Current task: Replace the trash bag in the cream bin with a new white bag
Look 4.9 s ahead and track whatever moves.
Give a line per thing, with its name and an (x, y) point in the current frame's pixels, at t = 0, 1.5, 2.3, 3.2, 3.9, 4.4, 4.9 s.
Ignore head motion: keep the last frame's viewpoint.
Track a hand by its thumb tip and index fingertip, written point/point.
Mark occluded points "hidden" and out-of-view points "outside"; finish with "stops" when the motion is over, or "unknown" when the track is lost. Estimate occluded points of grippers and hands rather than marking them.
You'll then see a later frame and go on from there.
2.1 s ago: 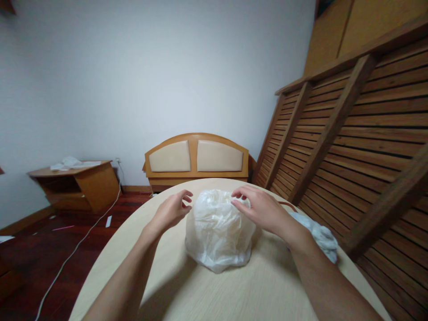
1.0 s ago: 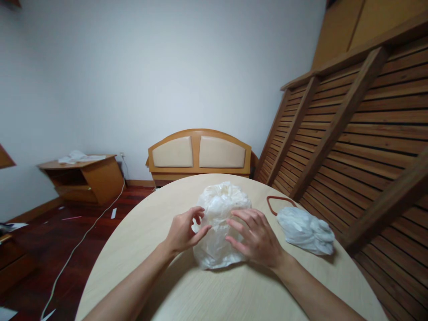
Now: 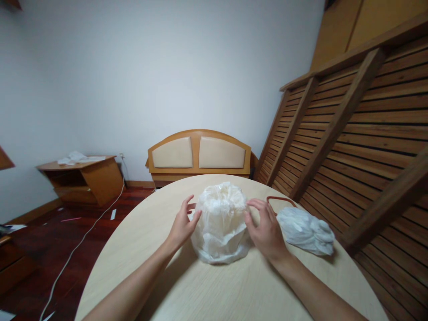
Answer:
cream bin covered with a white plastic bag: (222, 223) (223, 224) (222, 221) (224, 229) (228, 236) (227, 237) (229, 243)
left hand: (200, 210)/(194, 196) (206, 219)/(209, 201) (213, 208)/(210, 208) (223, 223)/(220, 221) (229, 230)/(232, 223) (228, 225)/(225, 223) (214, 203)/(216, 202)
right hand: (248, 214)/(246, 204) (240, 215)/(238, 200) (235, 203)/(236, 205) (227, 212)/(224, 209) (239, 201)/(235, 205) (236, 226)/(246, 237) (228, 222)/(232, 229)

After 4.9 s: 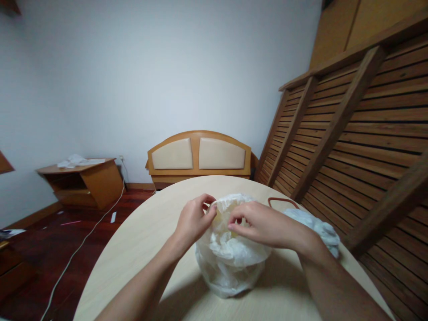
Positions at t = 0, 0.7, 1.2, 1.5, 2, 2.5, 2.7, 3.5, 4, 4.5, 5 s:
cream bin covered with a white plastic bag: (231, 248) (237, 261) (231, 263) (233, 266) (233, 262) (220, 255) (215, 254) (221, 263) (226, 264) stops
left hand: (215, 206)/(217, 205) (224, 218)/(221, 206) (207, 213)/(210, 214) (212, 215)/(212, 217) (208, 215)/(209, 215) (200, 211)/(199, 214) (201, 211)/(200, 213) (205, 213)/(205, 217) (208, 218)/(209, 218) stops

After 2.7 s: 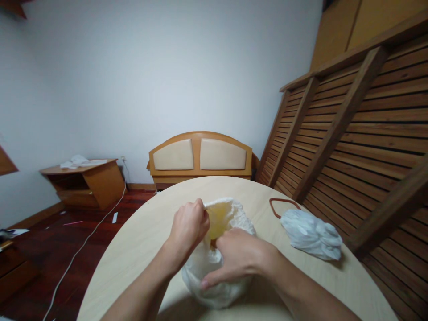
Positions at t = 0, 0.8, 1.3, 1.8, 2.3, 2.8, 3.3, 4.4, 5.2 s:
cream bin covered with a white plastic bag: (214, 254) (220, 264) (225, 264) (225, 266) (224, 265) (205, 250) (204, 245) (219, 242) (218, 241)
left hand: (200, 211)/(200, 214) (205, 214)/(205, 217) (208, 218)/(208, 219) (209, 218)/(208, 220) (208, 216)/(208, 217) (193, 204)/(194, 208) (201, 196)/(197, 197) (221, 225)/(222, 215) (215, 220)/(218, 222)
right hand: (201, 285)/(222, 260) (216, 244)/(216, 253) (221, 242)/(217, 244) (224, 232)/(218, 235) (223, 228)/(216, 228) (205, 244)/(212, 250) (217, 233)/(212, 242) (240, 221)/(233, 207) (236, 223)/(228, 222)

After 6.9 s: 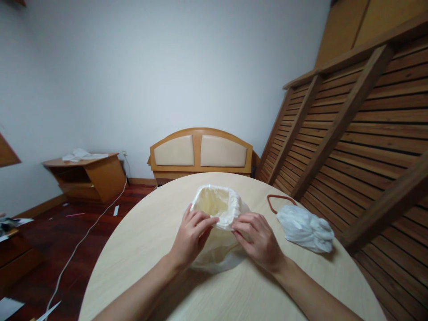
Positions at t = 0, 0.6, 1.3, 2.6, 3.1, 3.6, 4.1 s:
cream bin covered with a white plastic bag: (218, 228) (217, 227) (224, 240) (227, 246) stops
left hand: (210, 224)/(218, 221) (211, 224)/(216, 217) (203, 236)/(209, 229) (216, 238)/(222, 236) (222, 243)/(224, 233) (213, 237)/(218, 235) (217, 233)/(222, 232)
right hand: (235, 230)/(233, 229) (230, 244)/(226, 244) (245, 220)/(244, 207) (233, 238)/(227, 226) (230, 239)/(232, 236) (235, 235)/(235, 235) (234, 242)/(231, 227)

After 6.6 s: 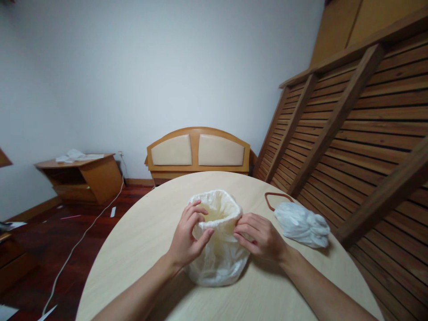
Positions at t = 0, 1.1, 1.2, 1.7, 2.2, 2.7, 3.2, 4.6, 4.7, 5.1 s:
cream bin covered with a white plastic bag: (217, 239) (224, 237) (224, 237) (227, 240) (226, 243) (227, 244) (226, 242) (225, 247) stops
left hand: (210, 228)/(207, 226) (208, 226)/(212, 220) (210, 228)/(214, 218) (212, 227)/(221, 224) (202, 227)/(212, 222) (213, 232)/(219, 225) (208, 228)/(215, 218) (215, 234)/(219, 227) stops
right hand: (238, 233)/(235, 234) (236, 230)/(231, 221) (234, 231)/(231, 224) (239, 231)/(235, 217) (239, 233)/(240, 225) (240, 227)/(236, 219) (241, 233)/(235, 221) (238, 224)/(237, 224) stops

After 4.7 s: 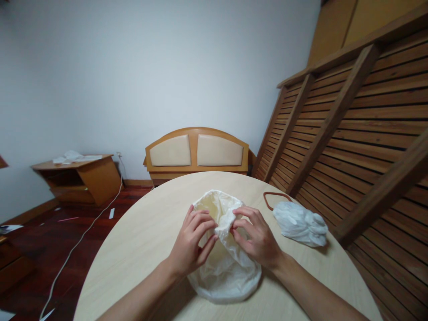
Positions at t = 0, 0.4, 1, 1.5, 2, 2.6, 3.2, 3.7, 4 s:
cream bin covered with a white plastic bag: (223, 248) (223, 248) (222, 249) (219, 239) (212, 224) (215, 222) stops
left hand: (213, 235)/(217, 228) (213, 235)/(218, 228) (214, 241)/(215, 224) (217, 236)/(221, 235) (216, 241)/(222, 240) (220, 248)/(219, 249) (217, 244)/(218, 246) (209, 233)/(212, 235) (208, 233)/(212, 235)
right hand: (235, 227)/(233, 228) (234, 227)/(234, 226) (236, 228)/(232, 224) (235, 228)/(229, 217) (232, 240)/(227, 236) (232, 247)/(222, 233) (231, 245)/(219, 232) (237, 230)/(228, 225) (239, 226)/(230, 223)

